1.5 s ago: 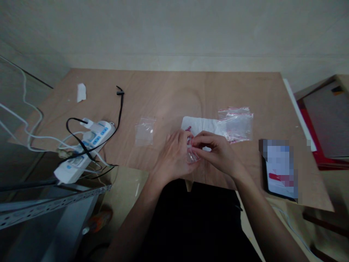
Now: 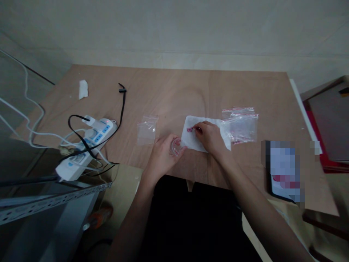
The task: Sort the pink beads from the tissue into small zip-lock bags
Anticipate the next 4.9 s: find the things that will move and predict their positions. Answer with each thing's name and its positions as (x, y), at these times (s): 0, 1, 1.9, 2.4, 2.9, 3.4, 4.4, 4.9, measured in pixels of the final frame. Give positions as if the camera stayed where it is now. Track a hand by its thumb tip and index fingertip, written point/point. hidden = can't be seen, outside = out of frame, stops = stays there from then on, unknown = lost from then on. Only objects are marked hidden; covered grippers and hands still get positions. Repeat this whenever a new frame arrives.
small clear zip-lock bag: (176, 147) (184, 146) (193, 143) (196, 145) (196, 148) (197, 151) (241, 127) hidden
small clear zip-lock bag: (147, 131) (147, 131) (147, 131) (147, 131) (147, 131) (147, 131) (149, 127) (161, 126)
left hand: (185, 147)/(181, 143) (195, 149)/(188, 137) (185, 138)/(184, 140) (190, 139)/(186, 142) (194, 145)/(194, 145) (198, 145)/(196, 147) (151, 134)/(144, 129) (160, 135)/(152, 130)
right hand: (197, 130)/(191, 129) (184, 146)/(179, 146) (202, 140)/(202, 133) (205, 140)/(205, 141) (199, 146)/(200, 144) (198, 149)/(197, 150) (250, 118)/(263, 106) (228, 123)/(228, 114)

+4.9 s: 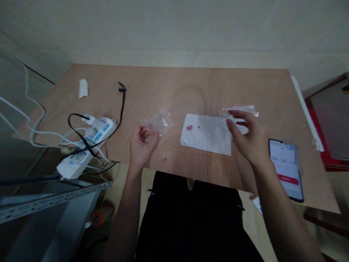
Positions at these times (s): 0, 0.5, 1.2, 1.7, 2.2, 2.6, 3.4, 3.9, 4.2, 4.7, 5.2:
small clear zip-lock bag: (160, 124) (186, 139) (196, 150) (196, 152) (194, 152) (192, 151) (179, 149) (174, 148) (172, 147) (171, 145) (179, 146)
left hand: (159, 133)/(151, 128) (177, 142)/(174, 141) (201, 156)/(200, 135) (202, 161)/(197, 140) (207, 163)/(196, 142) (205, 162)/(196, 141) (194, 152)/(183, 146) (190, 151)/(181, 145) (187, 150)/(178, 145) (187, 148)/(177, 143) (198, 154)/(182, 138)
right hand: (227, 120)/(228, 112) (199, 139)/(198, 127) (192, 145)/(203, 135) (199, 152)/(199, 147) (199, 150)/(199, 148) (194, 156)/(192, 153) (200, 127)/(196, 124) (191, 126)/(188, 127) (189, 126)/(185, 128) (187, 123)/(185, 125) (180, 144)/(178, 143)

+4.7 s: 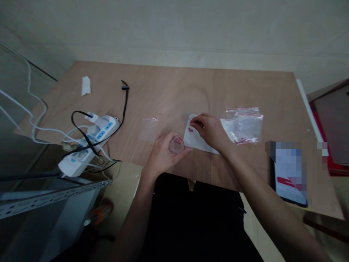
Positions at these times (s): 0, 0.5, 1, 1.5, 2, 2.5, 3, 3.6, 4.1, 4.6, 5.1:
small clear zip-lock bag: (176, 145) (186, 146) (193, 145) (198, 148) (200, 149) (203, 151) (202, 150) (249, 127) (248, 124) hidden hidden
small clear zip-lock bag: (149, 130) (149, 130) (149, 130) (149, 130) (149, 130) (149, 130) (149, 130) (150, 129) (152, 127) (190, 145) (186, 153)
left hand: (192, 149)/(181, 143) (202, 154)/(187, 138) (189, 141)/(189, 140) (193, 141)/(191, 141) (199, 145)/(196, 144) (202, 146)/(199, 146) (203, 146)/(202, 147) (155, 126)/(149, 122) (153, 130)/(146, 126) (188, 143)/(180, 138) (187, 139)/(181, 142)
right hand: (191, 124)/(189, 125) (186, 144)/(183, 143) (201, 142)/(200, 145) (206, 141)/(205, 143) (202, 145)/(201, 145) (206, 147)/(208, 150) (206, 145)/(203, 146) (262, 109)/(266, 104) (246, 117)/(246, 109) (197, 141)/(197, 137) (198, 150)/(196, 150)

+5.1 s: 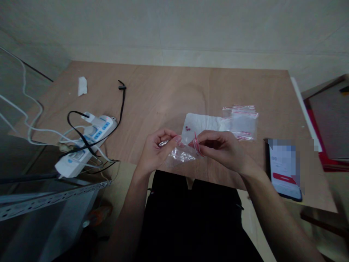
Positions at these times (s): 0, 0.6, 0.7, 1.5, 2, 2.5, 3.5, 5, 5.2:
small clear zip-lock bag: (182, 151) (179, 151) (173, 148) (172, 142) (181, 148) (185, 148) (195, 147) (184, 138) (185, 139)
left hand: (183, 137)/(177, 140) (186, 152)/(184, 142) (183, 147)/(177, 140) (183, 144)/(177, 136) (193, 149)/(189, 144) (196, 149)/(187, 134) (191, 143)/(189, 145) (181, 133)/(184, 140) (183, 134)/(186, 139)
right hand: (194, 148)/(191, 148) (185, 151)/(188, 152) (190, 136)/(190, 135) (184, 129)/(179, 130) (184, 145)/(176, 148) (196, 142)/(195, 142) (194, 143)/(194, 144) (231, 120)/(243, 105) (242, 114)/(247, 109)

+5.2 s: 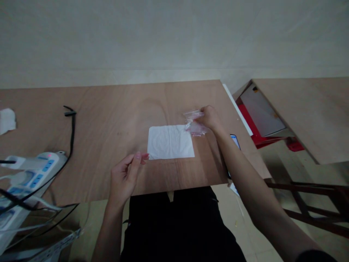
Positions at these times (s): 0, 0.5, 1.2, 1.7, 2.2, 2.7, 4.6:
small clear zip-lock bag: (142, 158) hidden hidden (145, 142) (158, 150) (162, 151) hidden
stack of zip-lock bags: (195, 122) (136, 135) (103, 148) (102, 153) stops
left hand: (141, 153)/(147, 157) (133, 147)/(130, 138) (97, 151)/(101, 149) (151, 144)/(152, 144) (161, 143)/(162, 147) (159, 154)/(159, 162) (161, 133)/(168, 136)
right hand: (196, 119)/(198, 115) (136, 128)/(144, 117) (123, 140)/(121, 134) (157, 144)/(149, 138) (162, 149)/(157, 149) (170, 147)/(167, 140) (156, 140)/(163, 149)

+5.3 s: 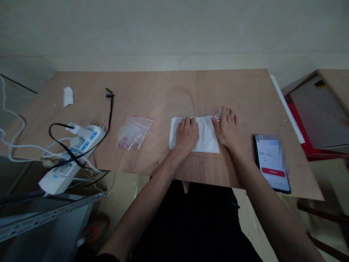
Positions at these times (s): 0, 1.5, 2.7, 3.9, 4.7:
zip-lock bag with pink beads: hidden (166, 137) (161, 121) (169, 151) (185, 150)
left hand: (196, 124)/(195, 124) (160, 132)/(161, 136) (153, 131)/(152, 134) (165, 138)/(165, 152) unknown
right hand: (214, 118)/(223, 108) (171, 125)/(169, 128) (166, 120)/(166, 121) (172, 169)/(165, 131) (185, 146)/(192, 151)

